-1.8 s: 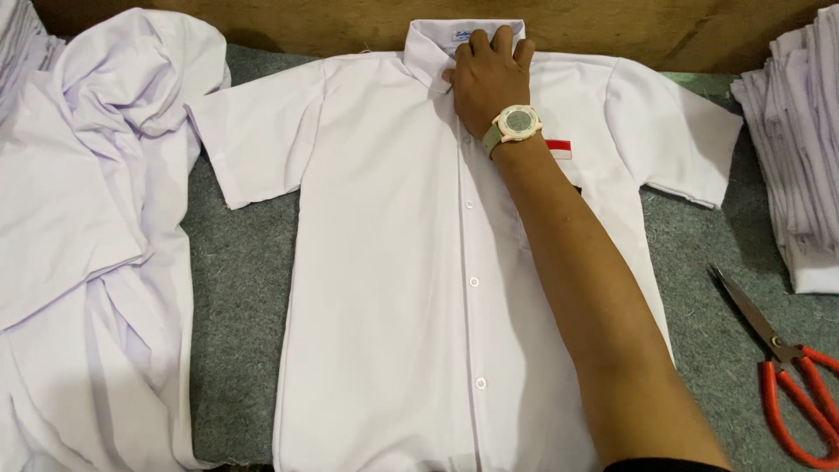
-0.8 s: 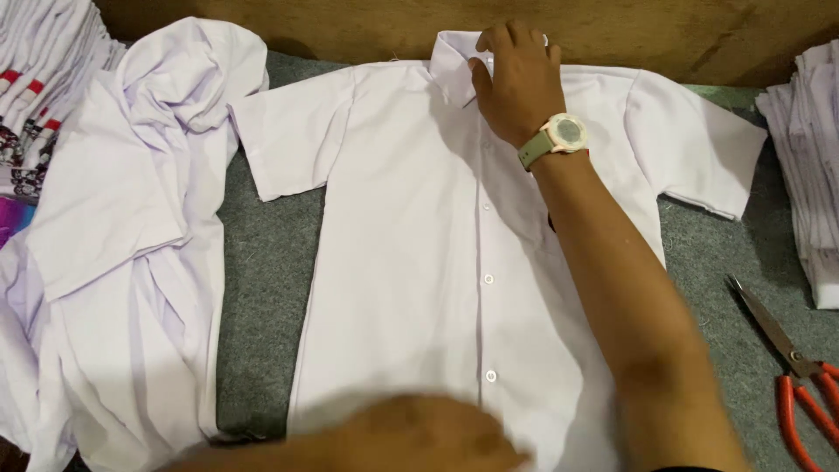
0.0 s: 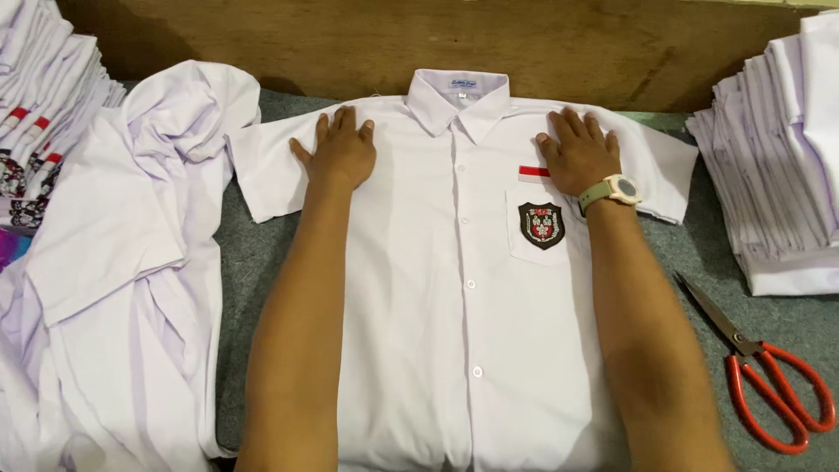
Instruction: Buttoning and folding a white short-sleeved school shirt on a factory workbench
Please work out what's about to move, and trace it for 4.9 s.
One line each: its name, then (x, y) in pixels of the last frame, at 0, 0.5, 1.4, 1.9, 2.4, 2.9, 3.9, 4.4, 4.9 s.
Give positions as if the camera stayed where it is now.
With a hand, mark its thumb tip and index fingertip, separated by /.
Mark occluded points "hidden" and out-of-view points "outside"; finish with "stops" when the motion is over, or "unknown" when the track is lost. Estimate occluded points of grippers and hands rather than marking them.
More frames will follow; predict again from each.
white short-sleeved school shirt: (465, 282) (463, 279) (461, 280) (471, 269) (471, 261) (466, 280) (466, 283) (467, 278) (468, 276)
left hand: (370, 122)/(352, 110) (325, 115)/(308, 107) (442, 141)/(462, 122) (477, 171)/(474, 140) (494, 171)/(508, 137) (441, 155)/(433, 115) (485, 168)/(460, 118) (586, 413)/(603, 340) (590, 414)/(624, 367)
right hand: (543, 138)/(550, 117) (563, 127)/(574, 109) (435, 186)/(440, 177) (407, 323)/(394, 260) (401, 352)/(379, 289) (468, 205)/(474, 172) (565, 135)/(570, 109) (530, 149)/(542, 122) (567, 140)/(570, 121)

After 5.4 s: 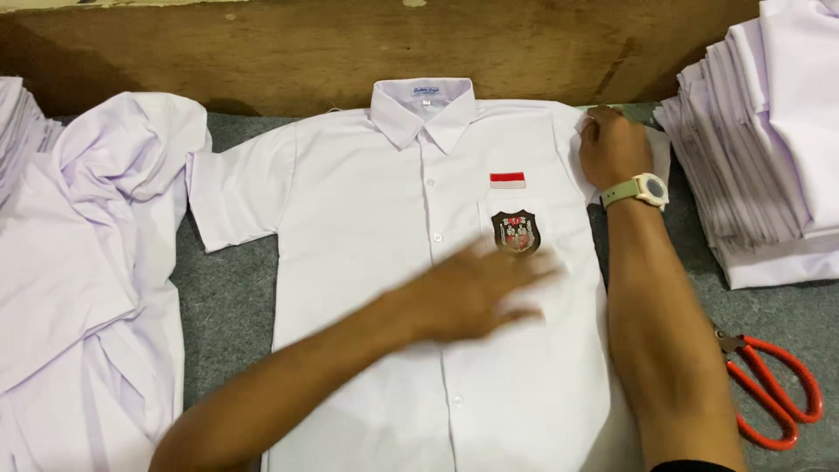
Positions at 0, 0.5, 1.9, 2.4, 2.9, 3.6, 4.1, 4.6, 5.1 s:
white short-sleeved school shirt: (439, 288) (440, 289) (420, 289) (484, 230) (417, 0) (466, 303) (467, 307) (467, 308) (474, 301)
red-handled scissors: (732, 345) (732, 345) (732, 345) (732, 345) (732, 345) (732, 345) (803, 352) (822, 321) (838, 324)
left hand: (524, 308)/(546, 262) (299, 141)/(288, 123) (584, 113)/(598, 100) unknown
right hand: (589, 123)/(585, 114) (531, 138)/(540, 113) (611, 396)/(625, 393) (726, 238)/(711, 238) (833, 189)/(814, 183) (712, 446)/(705, 419) (821, 377)/(813, 344) (792, 349)/(782, 328) (584, 158)/(580, 152)

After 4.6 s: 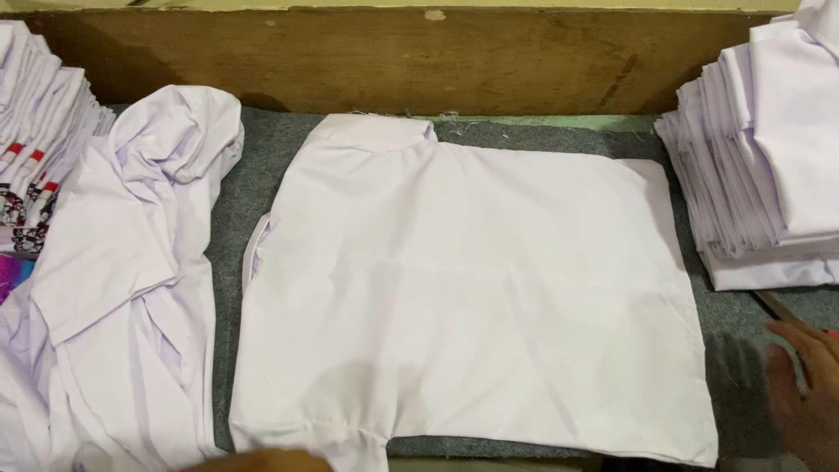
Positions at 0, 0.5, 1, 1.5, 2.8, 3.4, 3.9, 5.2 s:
left hand: outside/(324, 433) (334, 123)/(317, 134) (307, 107)/(302, 116) (295, 93)/(307, 132) (321, 100)/(309, 82) (406, 173)/(390, 149) (338, 141)/(299, 121) (336, 347)/(333, 292)
right hand: (768, 348)/(761, 329) (583, 162)/(581, 156) (603, 138)/(611, 158) (620, 128)/(635, 157) (630, 128)/(634, 129) (499, 194)/(505, 166) (601, 160)/(627, 141) (548, 383)/(559, 319)

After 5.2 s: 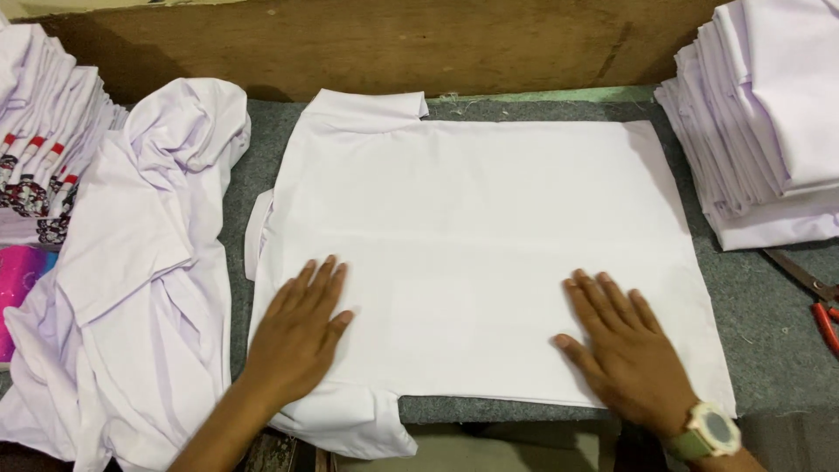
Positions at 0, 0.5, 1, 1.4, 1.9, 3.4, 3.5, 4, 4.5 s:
left hand: (349, 316)/(344, 265) (291, 362)/(294, 298) outside/(283, 429) (454, 311)/(442, 267) (345, 324)/(320, 275) (372, 126)/(342, 107) (355, 117)/(322, 102) (307, 99)/(286, 69) (228, 393)/(210, 423)
right hand: (559, 346)/(567, 283) (576, 355)/(589, 288) (591, 379)/(596, 315) (475, 319)/(492, 275) (645, 325)/(699, 280) (536, 140)/(558, 117) (581, 133)/(609, 114) (631, 121)/(654, 105) (681, 355)/(668, 310)

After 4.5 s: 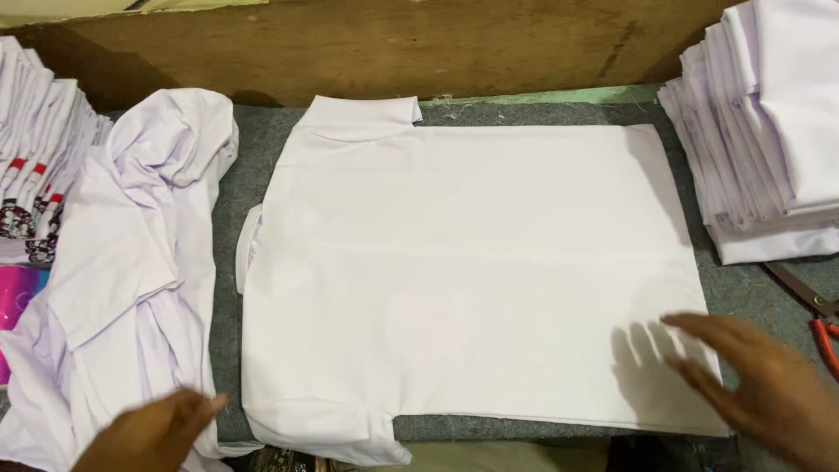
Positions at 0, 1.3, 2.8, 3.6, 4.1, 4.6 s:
white short-sleeved school shirt: (469, 273) (473, 254) (473, 248) (477, 243) stops
left hand: (223, 402)/(207, 430) (232, 304)/(253, 293) (408, 248)/(414, 224) (387, 247)/(393, 244) (304, 213)/(310, 196) (323, 223)/(323, 228)
right hand: (678, 367)/(666, 320) (744, 360)/(732, 343) (469, 244)/(464, 238) (436, 238)/(432, 244) unknown

